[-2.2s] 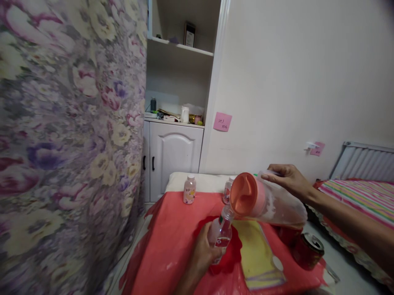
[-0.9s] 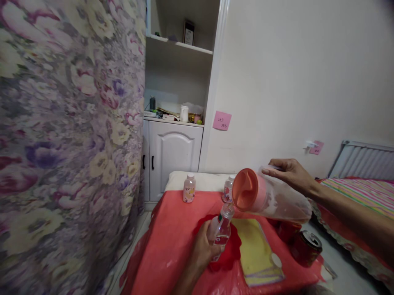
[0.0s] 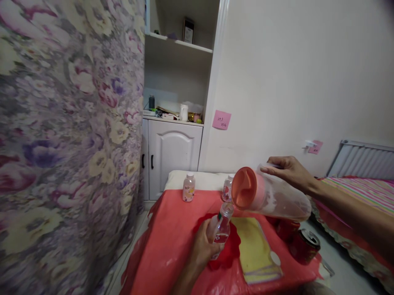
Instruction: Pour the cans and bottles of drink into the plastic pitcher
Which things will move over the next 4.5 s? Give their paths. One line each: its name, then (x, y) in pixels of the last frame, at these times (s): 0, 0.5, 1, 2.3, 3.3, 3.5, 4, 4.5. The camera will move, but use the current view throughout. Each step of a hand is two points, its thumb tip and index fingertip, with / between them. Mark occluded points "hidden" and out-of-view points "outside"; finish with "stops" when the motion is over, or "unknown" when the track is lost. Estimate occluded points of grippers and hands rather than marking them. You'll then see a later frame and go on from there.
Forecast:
plastic pitcher with orange lid: (271, 195) (271, 195) (271, 195) (264, 200) (259, 207) (262, 210) (265, 211) (265, 211)
left hand: (223, 247)/(218, 221) (222, 246)/(218, 222) (223, 247)/(218, 222) (224, 246)/(218, 219) (221, 236)/(212, 216) (222, 234)/(211, 215) (223, 233)/(211, 216) (223, 237)/(212, 217)
right hand: (261, 169)/(273, 176) (261, 168)/(276, 176) (260, 168)/(272, 176) (259, 174)/(271, 181) (279, 200)/(279, 211) (282, 206)/(282, 217) (277, 232)/(277, 224) (273, 258)/(272, 252)

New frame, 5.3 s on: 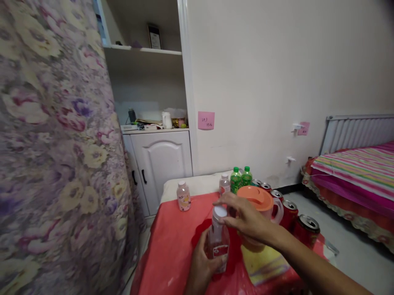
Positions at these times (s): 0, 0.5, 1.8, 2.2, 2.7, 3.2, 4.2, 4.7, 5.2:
small clear bottle with red label: (219, 244) (218, 246) (216, 244) (217, 244) (218, 245) (218, 246) (207, 191) (211, 193) (212, 193)
white bottle cap: (220, 212) (219, 214) (216, 212) (217, 212) (218, 213) (219, 214) (208, 174) (213, 177) (214, 177)
left hand: (226, 256)/(215, 227) (225, 256)/(213, 227) (224, 254)/(212, 227) (224, 254)/(213, 227) (225, 256)/(214, 229) (226, 256)/(215, 228) (203, 239)/(194, 226) stops
right hand: (220, 221)/(213, 209) (221, 224)/(212, 212) (217, 223)/(211, 207) (216, 221)/(213, 208) (218, 221)/(214, 211) (219, 228)/(214, 212) (207, 176)/(207, 172) (211, 179)/(212, 176) (212, 180)/(213, 177)

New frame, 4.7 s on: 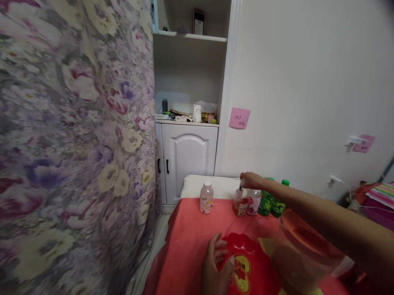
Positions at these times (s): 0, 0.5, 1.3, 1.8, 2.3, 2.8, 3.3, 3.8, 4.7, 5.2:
clear bottle with white and yellow label: (206, 198) (206, 198) (206, 198) (206, 198) (205, 200) (207, 201) (236, 243) (251, 259) (246, 258) (247, 256)
white bottle cap: (207, 184) (207, 184) (207, 184) (207, 184) (207, 185) (209, 188) (250, 222) (278, 243) (279, 241) (281, 237)
left hand: (229, 257)/(220, 237) (230, 256)/(221, 237) (231, 256)/(222, 237) (232, 258)/(226, 244) (231, 259)/(224, 243) (228, 255)/(222, 241) (239, 262)/(222, 229) outside/(248, 246) (260, 288)/(244, 246) (256, 283)/(240, 242)
right hand: (239, 183)/(240, 180) (241, 185)/(242, 181) (241, 184)/(241, 180) (217, 185)/(214, 177) (208, 193)/(207, 186) (206, 197)/(208, 191) (252, 235)/(245, 223) (285, 263)/(267, 228) (276, 257)/(262, 228) (273, 249)/(266, 225)

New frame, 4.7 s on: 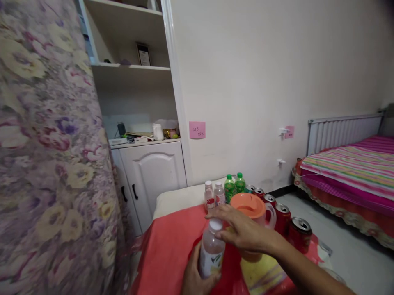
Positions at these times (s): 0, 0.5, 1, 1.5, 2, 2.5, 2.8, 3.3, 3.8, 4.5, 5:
clear bottle with white and yellow label: (212, 252) (214, 251) (215, 251) (215, 250) (210, 248) (210, 246) (210, 246) (207, 244) (208, 245) (211, 248) (208, 251)
white bottle cap: (216, 225) (218, 221) (220, 221) (221, 216) (274, 250) (275, 257) (276, 258) (276, 258) (277, 261) stops
left hand: (219, 270)/(208, 243) (218, 268)/(206, 241) (220, 268)/(208, 242) (221, 268)/(208, 240) (218, 262)/(206, 242) (217, 257)/(205, 239) (217, 256)/(204, 239) (215, 254)/(202, 238) (215, 256)/(203, 241) (218, 260)/(206, 240) (217, 265)/(206, 242)
right hand: (217, 237)/(208, 220) (215, 232)/(211, 216) (220, 231)/(211, 215) (221, 224)/(213, 209) (272, 252)/(268, 244) (273, 260)/(270, 244) (276, 263)/(271, 246) (277, 265)/(273, 247) (278, 223)/(277, 215) (264, 206)/(266, 216) (256, 196)/(261, 207)

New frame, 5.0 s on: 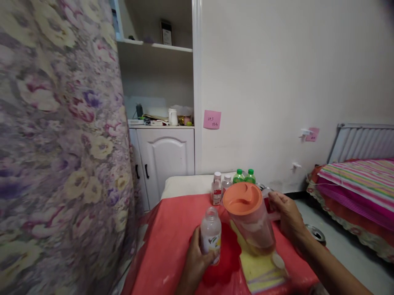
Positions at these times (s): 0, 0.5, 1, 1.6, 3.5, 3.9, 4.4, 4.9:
plastic pitcher with orange lid: (250, 218) (249, 214) (250, 210) (249, 208) (253, 202) stops
left hand: (219, 251)/(209, 228) (218, 255)/(210, 228) (216, 260)/(211, 228) (216, 260)/(212, 229) stops
right hand: (269, 193)/(271, 206) (256, 182)/(259, 191) (249, 180)/(253, 187) (244, 179)/(252, 185) (243, 175)/(253, 180) (243, 174)/(251, 179) (242, 174)/(254, 179) (242, 173)/(256, 178)

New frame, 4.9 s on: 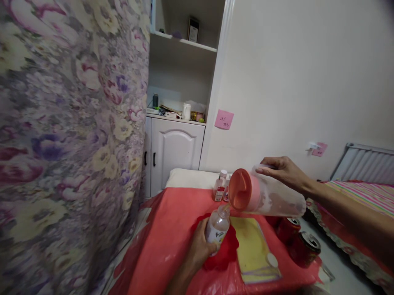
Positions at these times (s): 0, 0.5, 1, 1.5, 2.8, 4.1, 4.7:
plastic pitcher with orange lid: (267, 195) (267, 194) (266, 195) (265, 195) (265, 196) (256, 207) (254, 213)
left hand: (216, 248)/(215, 220) (216, 248)/(216, 220) (217, 247)/(216, 220) (217, 248)/(215, 220) (217, 249)/(216, 221) (215, 247)/(215, 219) (218, 240)/(213, 219)
right hand: (256, 169)/(267, 176) (256, 169)/(265, 176) (255, 169)/(263, 176) (253, 170)/(261, 177) (253, 171)/(260, 178) (262, 179)/(265, 188) (278, 197)/(279, 209)

